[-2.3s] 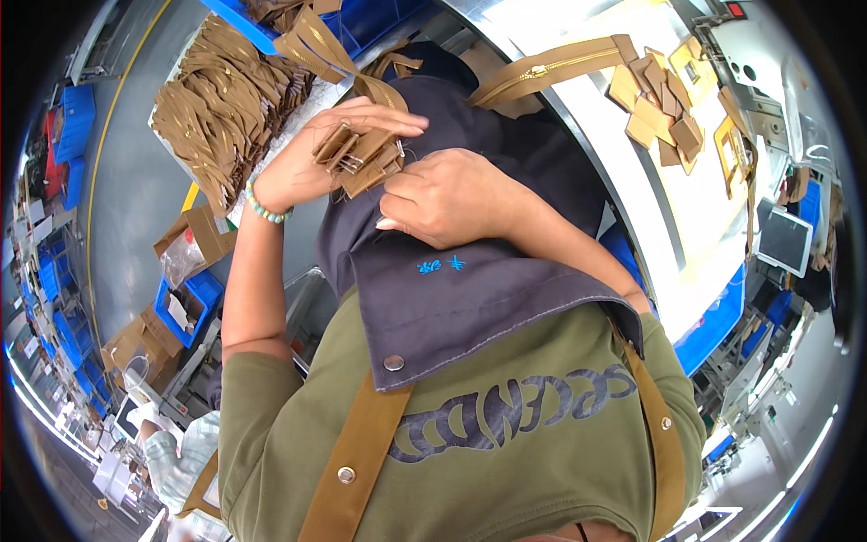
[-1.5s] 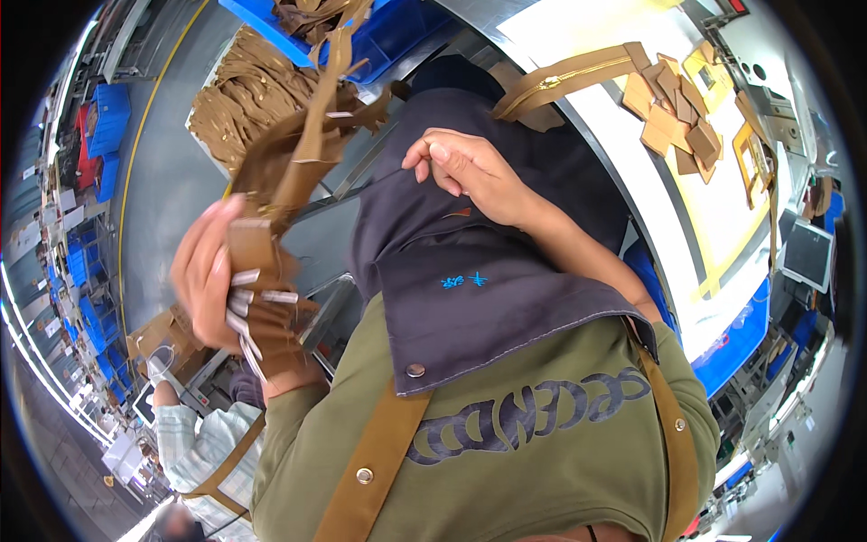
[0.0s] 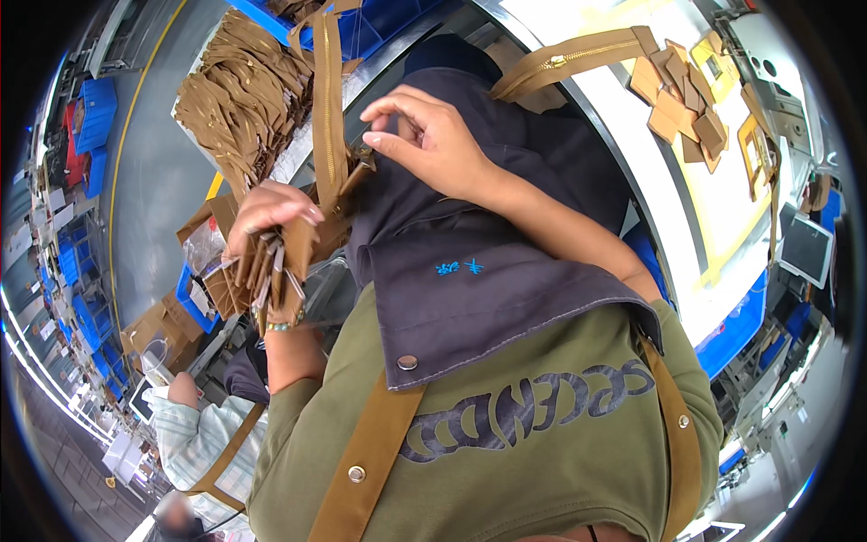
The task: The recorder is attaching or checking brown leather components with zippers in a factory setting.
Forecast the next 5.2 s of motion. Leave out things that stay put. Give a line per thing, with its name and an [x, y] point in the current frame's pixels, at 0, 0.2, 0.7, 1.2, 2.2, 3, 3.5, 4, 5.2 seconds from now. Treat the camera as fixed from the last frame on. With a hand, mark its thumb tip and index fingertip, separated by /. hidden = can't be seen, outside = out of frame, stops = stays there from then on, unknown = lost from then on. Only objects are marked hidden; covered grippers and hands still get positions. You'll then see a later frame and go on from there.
bundle of brown zippers with leather tabs: [278, 260] [286, 268] [275, 186] [273, 180] [273, 205] [265, 220] [199, 312] [336, 147] [294, 201]
chain of linked brown zippers: [327, 81] [351, 84] [332, 86] [346, 92] [342, 82] [327, 35] [327, 35] [327, 35] [332, 65]
small metal thread snips: hidden hidden hidden hidden hidden [368, 115] [394, 94] hidden [368, 130]
left hand: [309, 240]/[294, 203] [318, 247]/[317, 208] [284, 163]/[274, 137] [282, 156]/[274, 129] [285, 201]/[284, 178] [279, 247]/[264, 198] [168, 360]/[153, 329] [364, 144]/[362, 110] [310, 197]/[295, 167]
right hand: [373, 134]/[372, 120] [354, 119]/[351, 101] [361, 163]/[374, 155] [367, 164]/[372, 153] [394, 107]/[375, 101] [371, 134]/[384, 136] [400, 93]/[416, 104] [367, 119]/[386, 132] [367, 175]/[388, 162]

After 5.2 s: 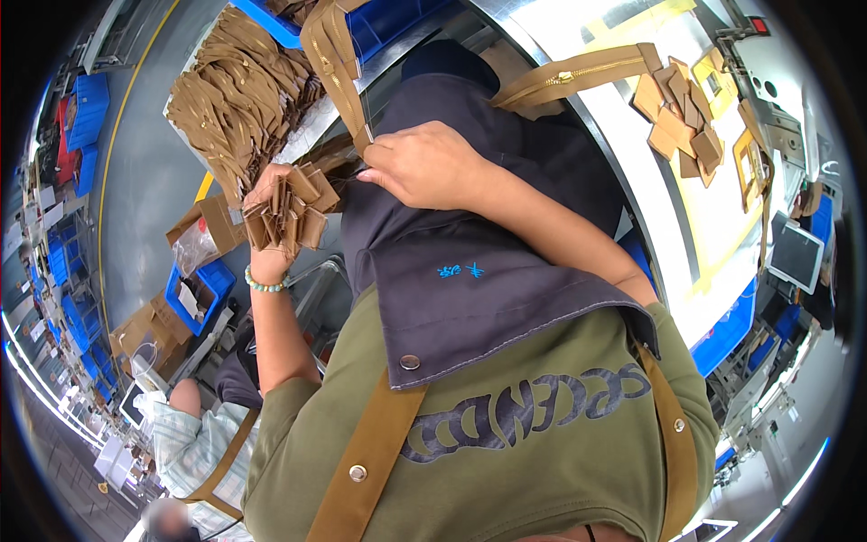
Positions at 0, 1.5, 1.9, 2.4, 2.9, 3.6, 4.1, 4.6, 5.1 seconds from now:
bundle of brown zippers with leather tabs: [291, 207] [320, 256] [281, 197] [340, 172] [330, 253] [318, 178] [323, 157] [309, 246] [277, 202]
chain of linked brown zippers: [336, 70] [353, 92] [356, 86] [346, 69] [334, 94] [334, 94] [335, 51] [340, 81] [356, 67]
small metal thread snips: [368, 137] [376, 159] [388, 143] hidden hidden hidden hidden hidden [373, 117]
left hand: [308, 204]/[292, 173] [343, 259]/[326, 200] [290, 185]/[269, 168] [375, 193]/[361, 140] [359, 274]/[355, 231] [329, 157]/[316, 133] [339, 150]/[303, 130] [338, 229]/[296, 219] [306, 193]/[263, 176]
right hand: [366, 183]/[387, 169] [368, 212]/[385, 201] [376, 177]/[400, 180] [383, 158]/[396, 175] [360, 198]/[348, 195] [377, 179]/[405, 176] [392, 129]/[397, 165] [355, 190]/[332, 176] [363, 164]/[384, 154]

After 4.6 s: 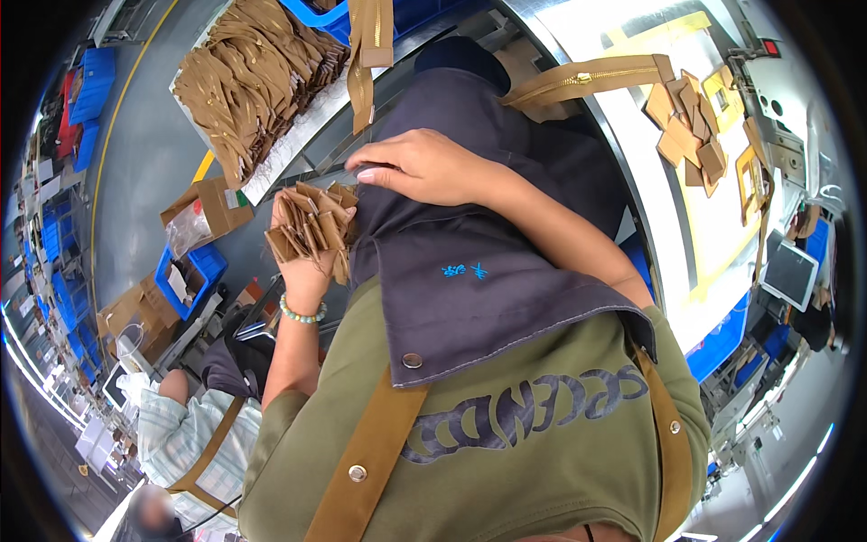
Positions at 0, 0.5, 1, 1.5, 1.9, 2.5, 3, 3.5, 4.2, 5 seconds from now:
bundle of brown zippers with leather tabs: [312, 226] [284, 179] [363, 115] [290, 205] [320, 216] [261, 200] [324, 96] [283, 176] [289, 190] [118, 87]
chain of linked brown zippers: [363, 61] [381, 49] [383, 15] [387, 7] [391, 33] [415, 37] outside outside [369, 15] outside
left hand: [343, 212]/[302, 198] [314, 173]/[271, 151] [404, 119]/[407, 64] [298, 170]/[298, 140] [355, 228]/[328, 169] [287, 166]/[263, 138] [369, 112]/[371, 61] [322, 187]/[294, 135] [343, 198]/[291, 142] [129, 65]/[102, 91]
right hand: [367, 171]/[344, 156] [377, 147]/[399, 139] [397, 98]/[416, 114] [451, 63]/[432, 94] [356, 151]/[337, 148] [366, 142]/[389, 141] [362, 121]/[387, 130] [404, 84]/[386, 94] [370, 145]/[392, 137] [386, 122]/[408, 123]

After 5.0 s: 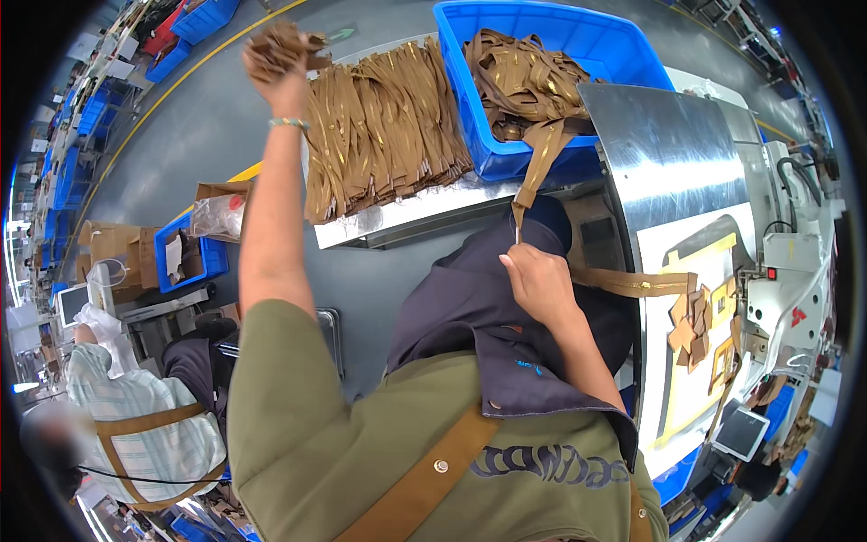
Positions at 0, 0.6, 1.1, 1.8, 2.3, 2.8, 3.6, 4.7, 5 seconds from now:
bundle of brown zippers with leather tabs: [284, 51] [325, 140] [328, 133] hidden hidden hidden hidden hidden hidden
single brown zipper strip: hidden hidden hidden [310, 129] [299, 185] [274, 94] [321, 144] hidden hidden
left hand: [311, 42]/[272, 41] [321, 176]/[320, 174] [345, 172]/[330, 165] [300, 126]/[298, 140] [263, 170]/[269, 166] [276, 77]/[271, 69] [316, 165]/[312, 186] [348, 165]/[319, 173] [353, 166]/[341, 156]

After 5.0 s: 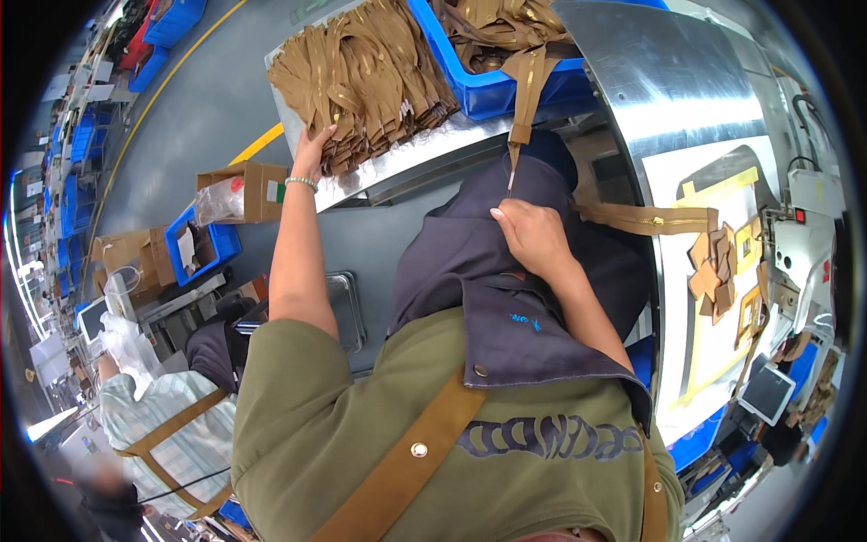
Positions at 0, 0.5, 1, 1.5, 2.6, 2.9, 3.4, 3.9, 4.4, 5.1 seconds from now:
small bundle of brown zippers with leather tabs: hidden hidden hidden hidden [510, 191] [510, 198] [467, 216] [477, 207] [483, 198] [303, 239]
chain of linked brown zippers: [530, 89] [525, 87] [525, 90] [521, 101] [520, 94] [509, 93] [503, 109] [510, 120] [511, 119] [521, 117]
left hand: [333, 127]/[322, 119] [356, 105]/[339, 112] [352, 117]/[325, 106] [373, 105]/[360, 82] [511, 178]/[532, 163] [493, 209]/[518, 183] [478, 224]/[461, 205] [480, 202]/[465, 199] [498, 214]/[467, 219] [148, 337]/[202, 247]
right hand: [497, 211]/[509, 221] [501, 213]/[511, 221] [503, 213]/[513, 221] [513, 214]/[521, 222] [562, 216]/[563, 224] [562, 209]/[553, 220] [520, 190]/[481, 197] [502, 232]/[494, 228] [479, 231]/[490, 225] [508, 193]/[511, 211]

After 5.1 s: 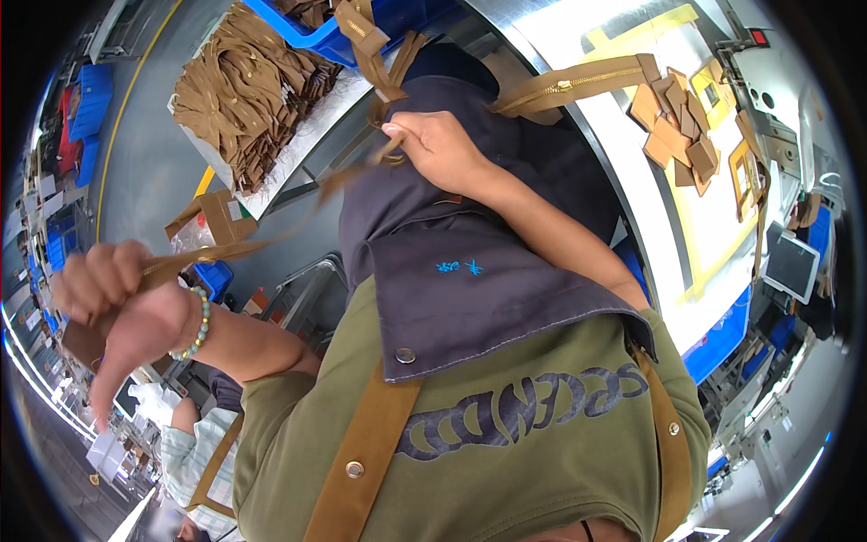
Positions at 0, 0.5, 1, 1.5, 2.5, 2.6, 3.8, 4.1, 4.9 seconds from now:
small bundle of brown zippers with leather tabs: [156, 274] [388, 148] [345, 120] [392, 106] [319, 102] [332, 100] [277, 197] [289, 235] [310, 190]
chain of linked brown zippers: [368, 47] [366, 42] [361, 33] [382, 19] [376, 19] [376, 17] [352, 48] [365, 59] [358, 56]
left hand: [85, 382]/[97, 314] [405, 139]/[409, 137] [366, 99]/[365, 79] [400, 102]/[408, 94] [347, 79]/[347, 56] [359, 74]/[363, 43] [272, 177]/[283, 174] [306, 218]/[315, 209] [305, 175]/[292, 187]
right hand: [386, 126]/[405, 142] [399, 110]/[420, 138] [416, 95]/[438, 127] [425, 88]/[429, 122] [371, 104]/[398, 105] [373, 99]/[400, 102] [387, 107]/[373, 95] [341, 141]/[317, 157] [338, 205]/[361, 193]

